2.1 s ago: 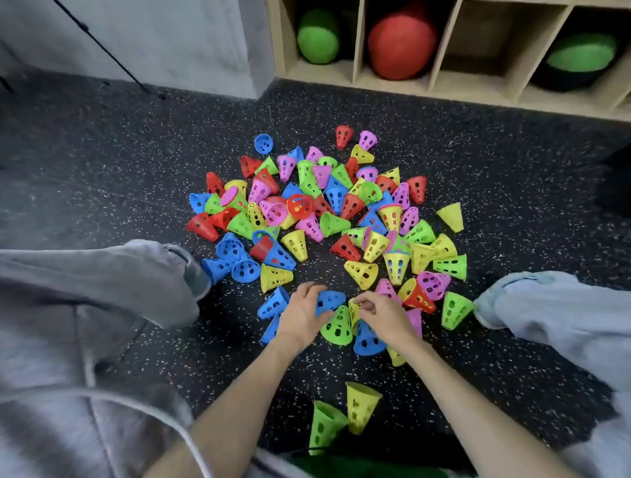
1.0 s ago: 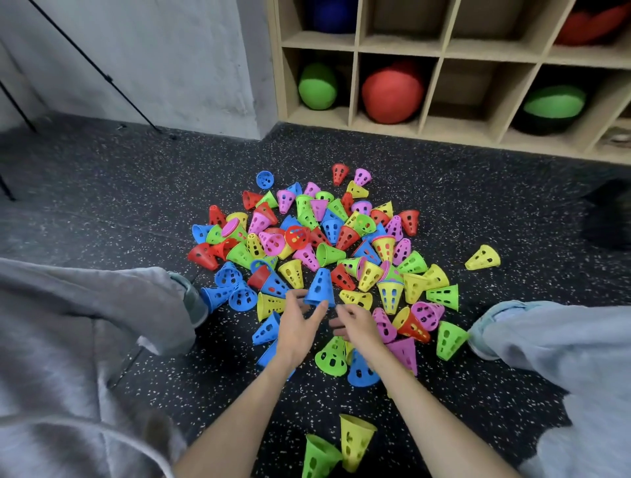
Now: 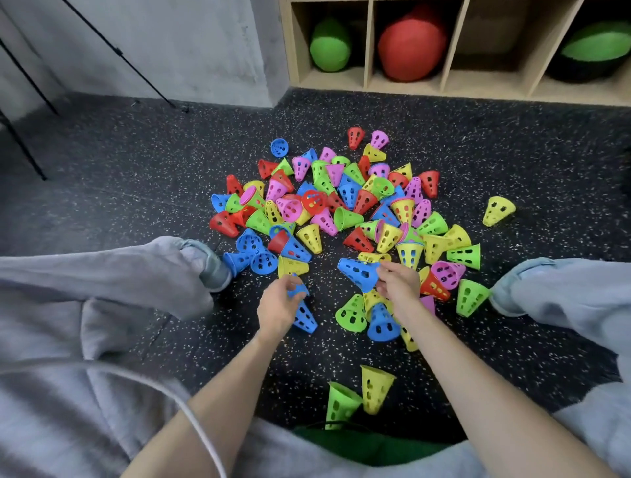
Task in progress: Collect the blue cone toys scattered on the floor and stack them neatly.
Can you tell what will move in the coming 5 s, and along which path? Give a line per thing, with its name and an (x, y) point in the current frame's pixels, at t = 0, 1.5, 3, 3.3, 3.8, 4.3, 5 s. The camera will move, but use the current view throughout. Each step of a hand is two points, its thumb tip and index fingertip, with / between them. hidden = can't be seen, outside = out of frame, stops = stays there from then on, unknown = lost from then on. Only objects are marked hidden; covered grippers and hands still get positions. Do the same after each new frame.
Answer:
blue cone stack: (359, 273) (340, 294) (360, 285) (353, 288) (354, 292) (351, 273) (331, 273)
blue perforated cone: (303, 315) (333, 312) hidden hidden hidden hidden hidden
blue perforated cone: (383, 324) (383, 324) (385, 312) (385, 302) (377, 280) hidden hidden
left hand: (303, 291)/(300, 283) (338, 284)/(335, 277) (369, 290)/(358, 268) (363, 297)/(353, 272) (361, 303)/(352, 272) (359, 280)/(341, 253) (308, 278)/(301, 264)
right hand: (380, 272)/(380, 264) (353, 284)/(344, 278) (401, 307)/(392, 300) (399, 296)/(387, 293) (399, 281)/(390, 270) (370, 269)/(356, 264) (345, 271)/(342, 265)

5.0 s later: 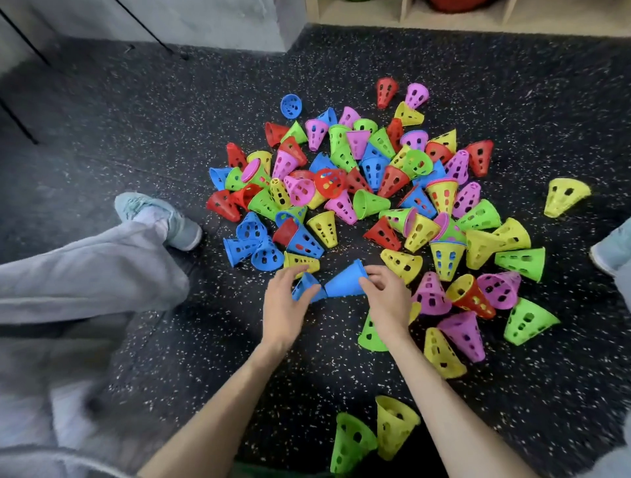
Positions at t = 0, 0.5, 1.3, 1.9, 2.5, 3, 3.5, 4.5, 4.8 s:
blue cone stack: (347, 281) (340, 278) (327, 283) (341, 275) (349, 270) (362, 254) (346, 286) (337, 300) (338, 300)
blue perforated cone: (305, 242) (305, 242) (305, 242) (307, 243) (320, 255) (333, 284) (338, 302) hidden hidden
left hand: (318, 287)/(309, 268) (318, 304)/(303, 283) (328, 289)/(317, 272) (302, 241)/(293, 229) (306, 248)/(308, 246) (326, 265)/(330, 269) (345, 295)/(337, 272) (309, 259)/(303, 253) (283, 254)/(274, 246)
right hand: (364, 280)/(360, 272) (356, 277)/(354, 269) (338, 286)/(339, 276) (356, 279)/(358, 269) (364, 273)/(368, 264) (378, 258)/(379, 248) (356, 289)/(351, 277) (344, 298)/(343, 288) (345, 299)/(343, 289)

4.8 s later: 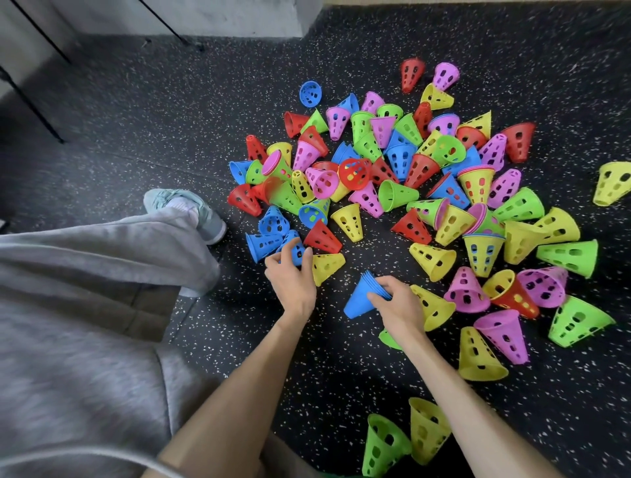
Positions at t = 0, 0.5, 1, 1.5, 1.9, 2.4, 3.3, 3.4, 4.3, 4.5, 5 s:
blue cone stack: (366, 296) (368, 288) (381, 258) (392, 245) (378, 253) (368, 263) (341, 275) (343, 276) (343, 271) (352, 258) (351, 276)
blue perforated cone: (293, 248) (296, 248) (321, 248) (349, 272) (358, 276) hidden hidden hidden hidden hidden hidden
blue perforated cone: (262, 246) (262, 246) (262, 246) (262, 246) (262, 246) (262, 246) (262, 244) (264, 241) (305, 279) (315, 283) (336, 300)
left hand: (308, 248)/(298, 240) (297, 252)/(294, 244) (308, 234)/(315, 228) (343, 254)/(353, 257) (352, 254)/(360, 257) (360, 247)/(357, 233) (285, 268)/(276, 248) (283, 263)/(273, 245) (309, 276)/(308, 264) (320, 280)/(319, 264) (347, 303)/(330, 269)
right hand: (374, 295)/(372, 285) (379, 289)/(377, 279) (392, 262)/(392, 251) (404, 248)/(409, 239) (382, 259)/(381, 252) (377, 261)/(374, 251) (358, 282)/(355, 270) (359, 283)/(357, 270) (358, 278)/(357, 265) (366, 266)/(368, 254) (363, 281)/(361, 268)

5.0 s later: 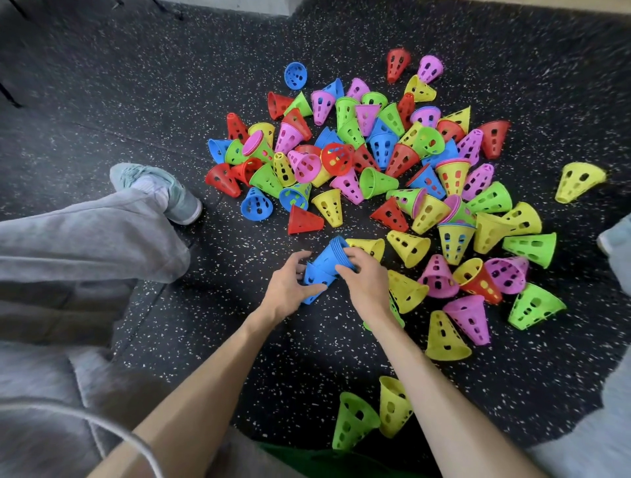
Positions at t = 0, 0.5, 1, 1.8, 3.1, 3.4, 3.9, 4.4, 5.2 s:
blue cone stack: (329, 260) (324, 277) (322, 278) (321, 276) (327, 269) (334, 261) (330, 265) (330, 261) (336, 259)
blue perforated cone: (256, 205) (256, 205) (256, 205) (252, 200) (286, 271) (293, 265) (312, 268) hidden hidden
left hand: (324, 287)/(309, 253) (330, 294)/(316, 262) (315, 260)/(304, 243) (272, 203)/(253, 194) (293, 269)/(297, 261) (296, 285)/(281, 242) (320, 278)/(317, 253) (326, 269)/(326, 250) (314, 195)/(309, 191)
right hand: (341, 265)/(340, 252) (336, 278)/(329, 271) (333, 279)/(331, 270) (329, 277)/(331, 267) (339, 269)/(341, 264) (348, 263)/(348, 258) (342, 269)/(341, 265) (342, 265)/(343, 263) (346, 265)/(350, 262)

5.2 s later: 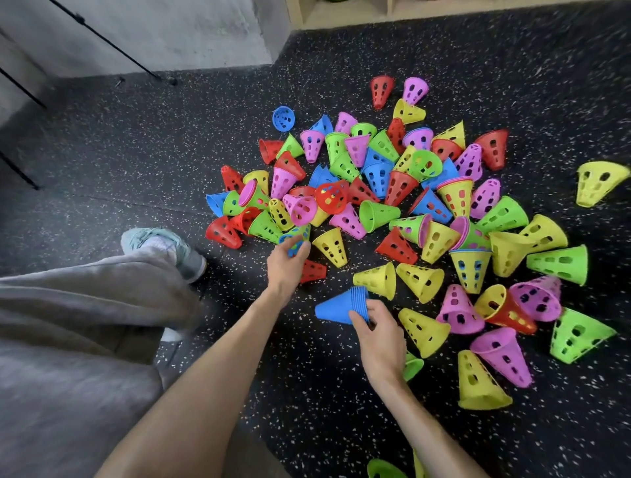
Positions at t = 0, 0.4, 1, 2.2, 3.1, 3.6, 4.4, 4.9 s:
blue cone stack: (343, 306) (342, 308) (340, 302) (368, 295) (365, 290) (385, 259) (388, 275) (400, 285)
blue perforated cone: (293, 242) (282, 245) (280, 263) (343, 318) hidden hidden hidden hidden
blue perforated cone: (470, 251) (470, 251) (470, 251) (470, 251) (470, 251) (469, 256) (467, 265) (475, 247)
yellow perforated cone: (470, 270) (470, 270) (470, 270) (470, 270) (470, 270) (470, 270) (470, 286) (468, 269)
left hand: (311, 240)/(307, 235) (282, 253)/(281, 245) (259, 257)/(264, 246) (346, 298)/(344, 293) (385, 304)/(370, 255) (406, 269)/(379, 233) (410, 283)/(379, 249) (425, 295)/(390, 255)
right hand: (355, 312)/(358, 307) (353, 314)/(357, 310) (353, 306)/(354, 302) (378, 298)/(377, 292) (382, 289)/(371, 282) (440, 244)/(424, 238) (474, 267)/(466, 258) (484, 257)/(483, 256)

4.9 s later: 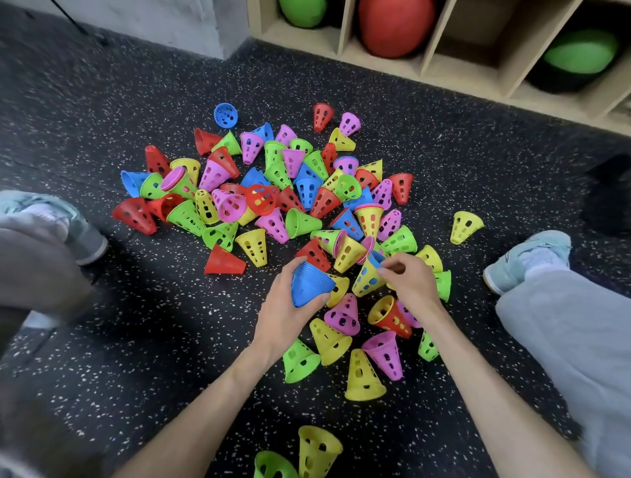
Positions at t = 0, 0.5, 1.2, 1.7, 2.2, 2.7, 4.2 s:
blue cone stack: (311, 284) (313, 285) (316, 281) (315, 280) (307, 253) (309, 251) (311, 247)
blue perforated cone: (376, 261) (362, 245) hidden hidden hidden hidden hidden
left hand: (330, 295)/(305, 257) (333, 295)/(307, 256) (336, 293)/(309, 250) (337, 294)/(309, 254) (327, 260)/(297, 232) (327, 257)/(297, 230) (330, 254)/(302, 226)
right hand: (380, 269)/(380, 268) (381, 240)/(380, 237) (334, 268)/(330, 267) (333, 269)/(328, 269) (359, 228)/(349, 215) (348, 222)/(336, 198) (349, 231)/(342, 206)

